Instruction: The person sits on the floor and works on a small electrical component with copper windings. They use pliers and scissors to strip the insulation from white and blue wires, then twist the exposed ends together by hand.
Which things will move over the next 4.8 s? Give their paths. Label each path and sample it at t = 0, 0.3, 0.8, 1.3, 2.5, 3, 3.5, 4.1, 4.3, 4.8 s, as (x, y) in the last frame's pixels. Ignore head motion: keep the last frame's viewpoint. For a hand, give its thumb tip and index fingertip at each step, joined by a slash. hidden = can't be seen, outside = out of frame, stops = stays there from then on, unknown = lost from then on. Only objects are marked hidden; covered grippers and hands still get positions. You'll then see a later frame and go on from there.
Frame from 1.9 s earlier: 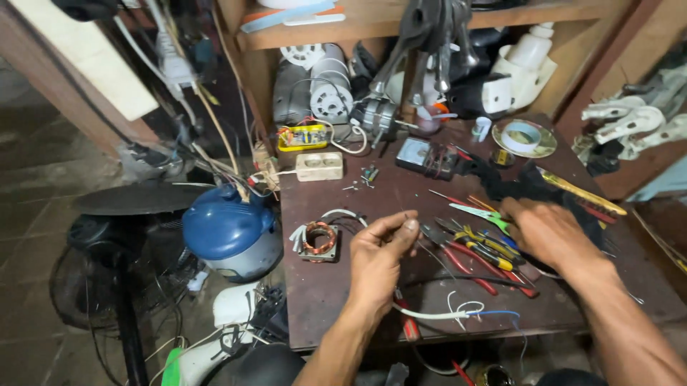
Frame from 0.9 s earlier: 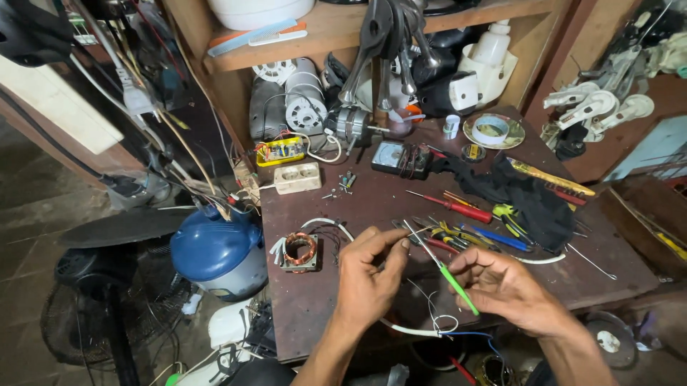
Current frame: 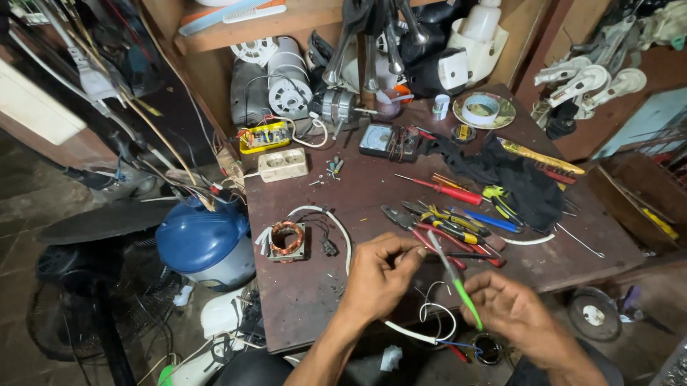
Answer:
green-handled scissors: (457, 282) (479, 211) (486, 217) stops
white cable with blue and white wires: (391, 325) (386, 319) (383, 317) (394, 302) (380, 292) stops
long cream power cord: hidden hidden hidden hidden outside outside outside (259, 298) (265, 307) (309, 285)
left hand: (422, 250)/(430, 248) (412, 243)/(423, 241) (408, 241)/(420, 246) (417, 259)/(411, 252) outside (310, 383)/(308, 382) outside (323, 328)/(338, 300) (353, 287)/(363, 288) (400, 274)/(399, 264)
right hand: (472, 314)/(464, 293) (495, 230)/(491, 222) (422, 240)/(412, 237) (410, 241)/(410, 246) unknown

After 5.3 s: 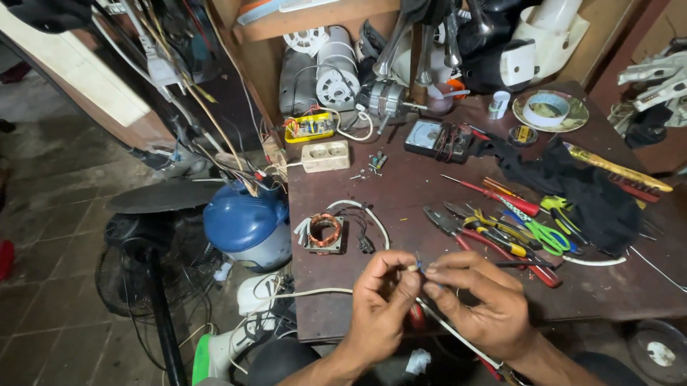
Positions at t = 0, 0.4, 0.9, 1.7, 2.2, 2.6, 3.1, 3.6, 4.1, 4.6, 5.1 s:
white cable with blue and white wires: (425, 307) (425, 307) (425, 307) (425, 307) (432, 305) (427, 273) (410, 267) (412, 270) (380, 276) (383, 288) (378, 274)
long cream power cord: (327, 291) (320, 310) (321, 312) (317, 318) (326, 317) (332, 319) (325, 322) (324, 323) (349, 310) (353, 318) (345, 320)
left hand: (413, 276)/(414, 265) (407, 260)/(405, 272) (411, 260)/(402, 269) (396, 254)/(391, 248) (413, 263)/(409, 261) (408, 258)/(406, 258) (395, 254)/(391, 254) (397, 255)/(395, 254) (458, 258)/(461, 257) (471, 284)/(473, 288) (469, 291)/(456, 257)
right hand: (432, 287)/(430, 276) (428, 277)/(424, 275) (461, 251)/(456, 247) (571, 261)/(558, 260) (487, 330)/(500, 329) (529, 283)/(535, 243) (513, 277)/(503, 252) (526, 265)/(519, 254) (512, 282)/(499, 270) (498, 286)/(501, 268) (492, 295)/(503, 265)

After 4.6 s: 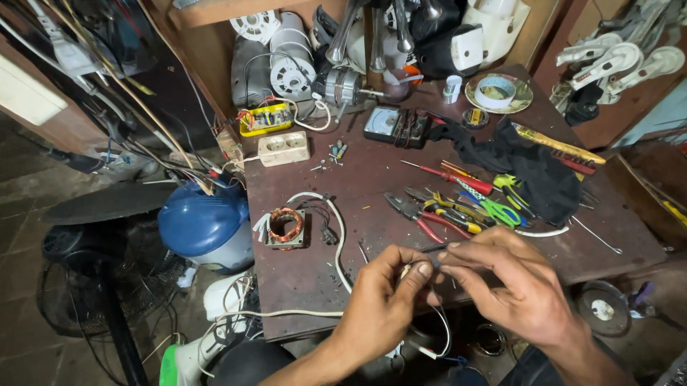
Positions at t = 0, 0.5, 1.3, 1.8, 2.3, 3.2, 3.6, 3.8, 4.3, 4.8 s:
white cable with blue and white wires: (343, 279) (337, 265) (338, 270) (337, 249) (337, 255) (334, 267) (335, 245) (337, 243) (334, 254) (336, 253)
long cream power cord: (313, 313) (305, 315) (308, 316) (295, 321) (288, 323) (289, 326) (278, 330) (280, 328) stops
left hand: (427, 267)/(430, 270) (426, 274)/(412, 242) (418, 283)/(419, 263) (420, 280)/(400, 259) (420, 283)/(405, 254) (406, 281)/(411, 267) (408, 269)/(392, 256) (412, 270)/(397, 256) (406, 272)/(400, 260) (405, 271)/(401, 260)
right hand: (451, 266)/(453, 248) (447, 275)/(455, 245) (444, 281)/(464, 259) (458, 271)/(436, 267) (436, 279)/(434, 271) (432, 274)/(436, 286) (443, 268)/(439, 239) (425, 271)/(423, 260) (435, 272)/(427, 281) (429, 270)/(429, 273)

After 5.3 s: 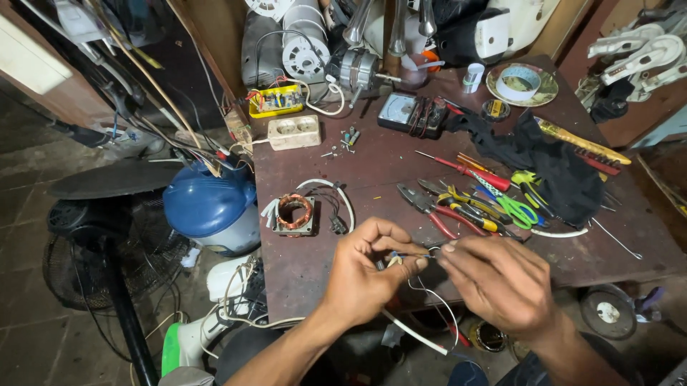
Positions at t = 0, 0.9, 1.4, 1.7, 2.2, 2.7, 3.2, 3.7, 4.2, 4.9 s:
white cable with blue and white wires: (351, 229) (350, 226) (378, 267) (373, 244) (375, 245) (373, 244) (430, 182) (398, 223) (393, 232) (372, 244)
long cream power cord: (288, 321) (281, 326) (373, 245) (344, 145) (348, 141) (252, 306) (293, 285) (287, 289) (289, 289) (362, 244)
left hand: (427, 261)/(407, 243) (428, 259)/(407, 240) (401, 170)/(387, 159) (364, 141)/(354, 133) (363, 136)/(351, 134) (366, 136)/(355, 137) (422, 176)/(421, 151) (404, 178)/(424, 162) (404, 177)/(361, 148) (398, 177)/(374, 161)
right hand: (447, 260)/(446, 252) (440, 258)/(437, 252) (439, 165)/(433, 151) (499, 188)/(490, 174) (453, 206)/(460, 176) (446, 190)/(453, 171) (459, 158)/(461, 174) (431, 165)/(440, 166) (417, 174)/(426, 171) (421, 175)/(416, 155)

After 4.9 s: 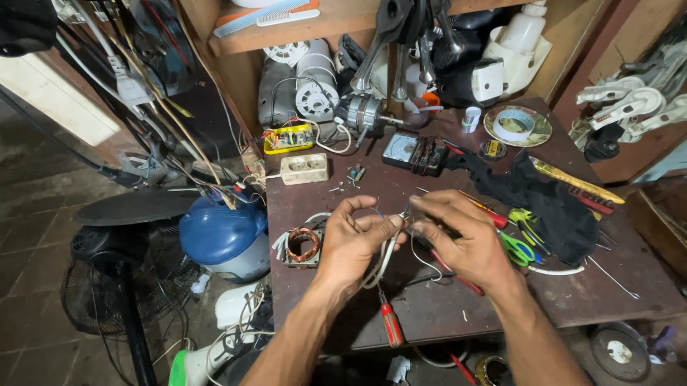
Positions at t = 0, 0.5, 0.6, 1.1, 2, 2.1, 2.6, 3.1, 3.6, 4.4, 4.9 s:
white cable with blue and white wires: (374, 281) (373, 283) (372, 283) (408, 225) (405, 223) (407, 227) (404, 220) (410, 225) (407, 221) stops
long cream power cord: (365, 280) (354, 296) (353, 297) (279, 333) (265, 337) (277, 334) (272, 334) (286, 327) (279, 330) (285, 327) (287, 326)
left hand: (397, 219)/(376, 202) (399, 223)/(383, 205) (398, 223)/(382, 206) (409, 231)/(386, 213) (403, 230)/(376, 216) (402, 233)/(377, 227) (402, 228)/(370, 216) (402, 233)/(375, 231) (407, 227)/(374, 216) stops
right hand: (417, 219)/(413, 202) (414, 223)/(408, 219) (414, 225)/(408, 221) (418, 229)/(419, 237) (413, 232)/(414, 234) (418, 231)/(422, 239) (427, 234)/(414, 230) (420, 235)/(426, 243) (424, 239)/(413, 235) (423, 232)/(417, 233) (431, 235)/(419, 247)

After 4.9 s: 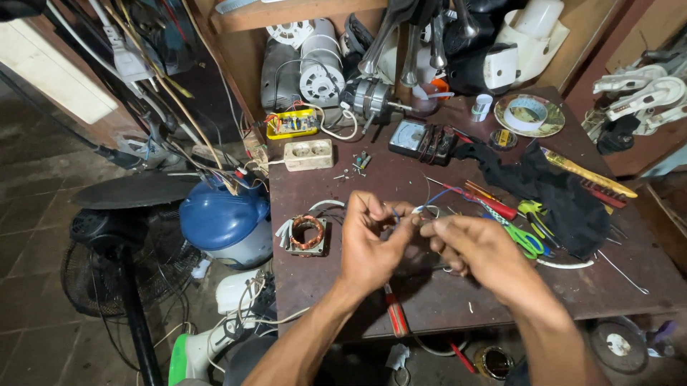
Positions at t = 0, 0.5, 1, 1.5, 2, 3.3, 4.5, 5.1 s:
white cable with blue and white wires: (416, 210) (356, 216) (368, 258) (390, 278) (389, 279) (375, 291) stops
long cream power cord: (292, 315) (290, 316) (315, 306) (348, 288) (335, 296) (301, 304) stops
left hand: (416, 217)/(384, 211) (424, 224)/(390, 213) (420, 228)/(399, 222) (326, 235)/(351, 202) (269, 229)/(292, 218) (283, 221)/(287, 222) (284, 220)/(290, 219) (283, 220)/(290, 217)
right hand: (443, 226)/(429, 238) (436, 224)/(437, 230) (439, 218)/(440, 225) (453, 222)/(452, 222) (456, 223)/(454, 221) (284, 249)/(284, 242) stops

